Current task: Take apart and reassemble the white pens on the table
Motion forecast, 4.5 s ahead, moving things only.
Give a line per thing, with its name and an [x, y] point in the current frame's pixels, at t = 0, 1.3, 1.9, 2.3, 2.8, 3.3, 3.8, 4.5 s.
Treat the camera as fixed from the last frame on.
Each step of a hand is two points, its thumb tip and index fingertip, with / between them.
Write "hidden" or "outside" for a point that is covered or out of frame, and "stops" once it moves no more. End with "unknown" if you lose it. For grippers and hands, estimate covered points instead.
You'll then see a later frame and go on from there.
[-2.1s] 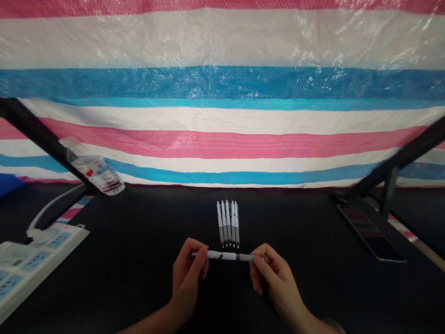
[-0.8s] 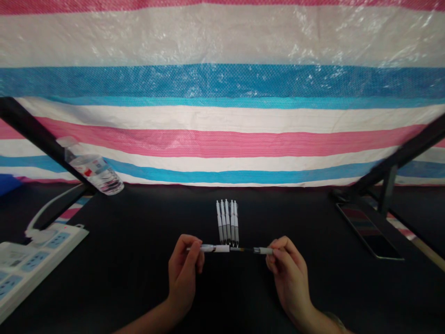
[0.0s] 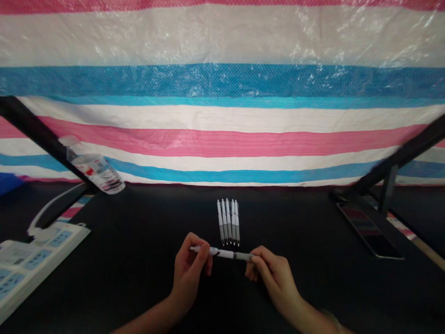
white pen with grey grip: [225, 253] [223, 254] [221, 249] [219, 251] [219, 252] [218, 251] [217, 249] [217, 226]
left hand: [207, 242]/[204, 251] [205, 240]/[202, 252] [219, 244]/[219, 243] [222, 242]/[213, 218] [221, 240]/[212, 221] [219, 238]/[210, 218] [219, 234]/[210, 216] [211, 222]/[208, 204]
right hand: [251, 255]/[246, 269] [244, 263]/[242, 270] [237, 263]/[242, 282] [237, 267]/[235, 278] [237, 270]/[234, 278] stops

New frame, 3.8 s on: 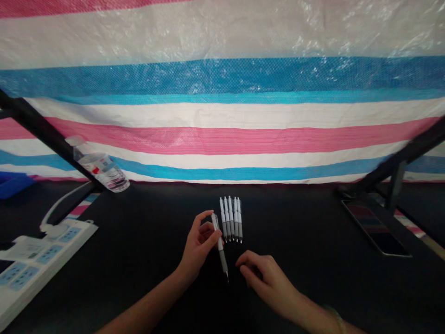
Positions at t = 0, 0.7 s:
white pen with grey grip: [220, 246] [220, 223]
left hand: [221, 231]/[213, 213] [214, 219]/[210, 202]

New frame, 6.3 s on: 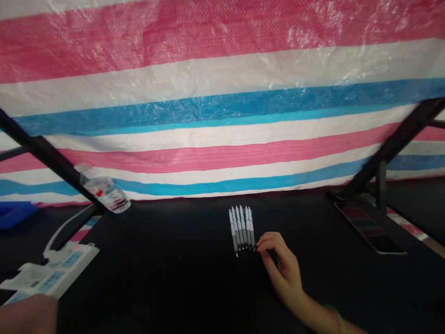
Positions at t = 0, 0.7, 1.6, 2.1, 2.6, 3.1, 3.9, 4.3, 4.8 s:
white pen with grey grip: [233, 232] [233, 232] [234, 228] [235, 232] [233, 235] [233, 245] stops
right hand: [265, 250]/[261, 255] [261, 247]/[256, 249] [257, 250]/[246, 228] [256, 242]/[246, 234] [241, 253]/[241, 270] [241, 260]/[232, 281] [238, 261]/[240, 281] [238, 263]/[237, 274] [240, 265]/[236, 273]

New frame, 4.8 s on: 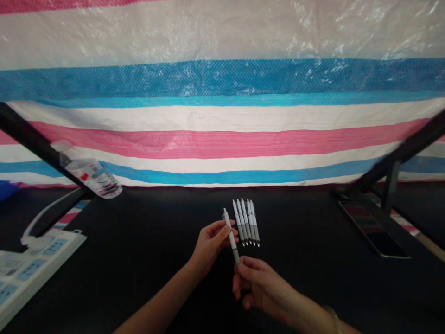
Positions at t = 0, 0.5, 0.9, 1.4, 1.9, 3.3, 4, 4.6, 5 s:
white pen with grey grip: [232, 240] [233, 243] [231, 243] [232, 245] [222, 238] [230, 240] stops
left hand: [232, 227]/[234, 223] [232, 227]/[234, 224] [232, 227]/[234, 224] [232, 227]/[234, 224] [217, 215]/[218, 213] [230, 229]/[230, 228] stops
right hand: [239, 264]/[233, 271] [239, 262]/[234, 272] [238, 265]/[234, 268] [236, 268]/[233, 275] [232, 290]/[234, 284] [238, 265]/[234, 270] [240, 259]/[233, 272] [240, 258]/[235, 275] [240, 262]/[238, 280]

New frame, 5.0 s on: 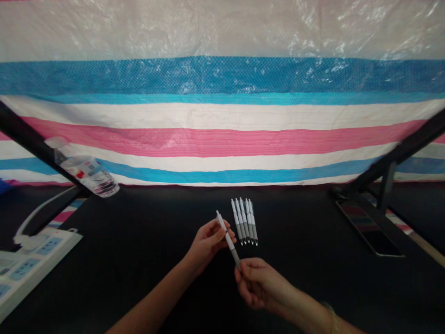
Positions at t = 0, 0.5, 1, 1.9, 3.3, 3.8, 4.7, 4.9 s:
white pen with grey grip: [229, 240] [227, 241] [224, 238] [223, 236] [229, 221] stops
white pen with grey grip: [237, 222] [237, 222] [237, 222] [237, 222] [238, 227] [243, 236] [233, 254] [230, 253]
left hand: [228, 229]/[228, 227] [227, 226]/[221, 207] [224, 223]/[218, 206] [223, 220]/[215, 206] [224, 247]/[231, 241] [228, 242]/[225, 231] [218, 237]/[211, 250] [216, 236]/[209, 248]
right hand: [239, 261]/[236, 279] [237, 265]/[224, 271] [242, 265]/[234, 272] [244, 262]/[236, 268] [247, 253]/[238, 253] [271, 234]/[273, 239] [251, 267]/[244, 259] [249, 265]/[241, 272]

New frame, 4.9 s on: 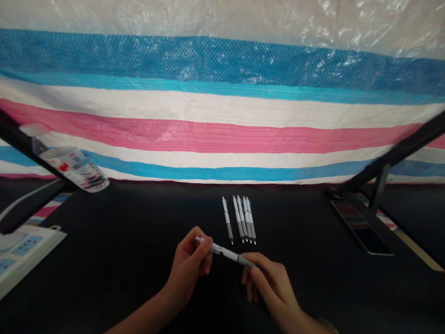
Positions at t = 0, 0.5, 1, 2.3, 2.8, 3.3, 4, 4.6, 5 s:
white pen with grey grip: [227, 252] [226, 250] [226, 250] [227, 243] [228, 251] [228, 251] [224, 248] stops
left hand: [214, 236]/[206, 248] [211, 232]/[205, 245] [211, 232]/[204, 245] [201, 226]/[195, 236] [210, 232]/[204, 244] [214, 235]/[208, 246] [210, 230]/[204, 242] stops
right hand: [247, 266]/[239, 272] [247, 260]/[244, 272] [252, 256]/[249, 281] [267, 261]/[272, 268] [247, 266]/[250, 265] [245, 263]/[246, 267] [244, 260]/[241, 276] [241, 261]/[241, 269] [242, 261]/[241, 276]

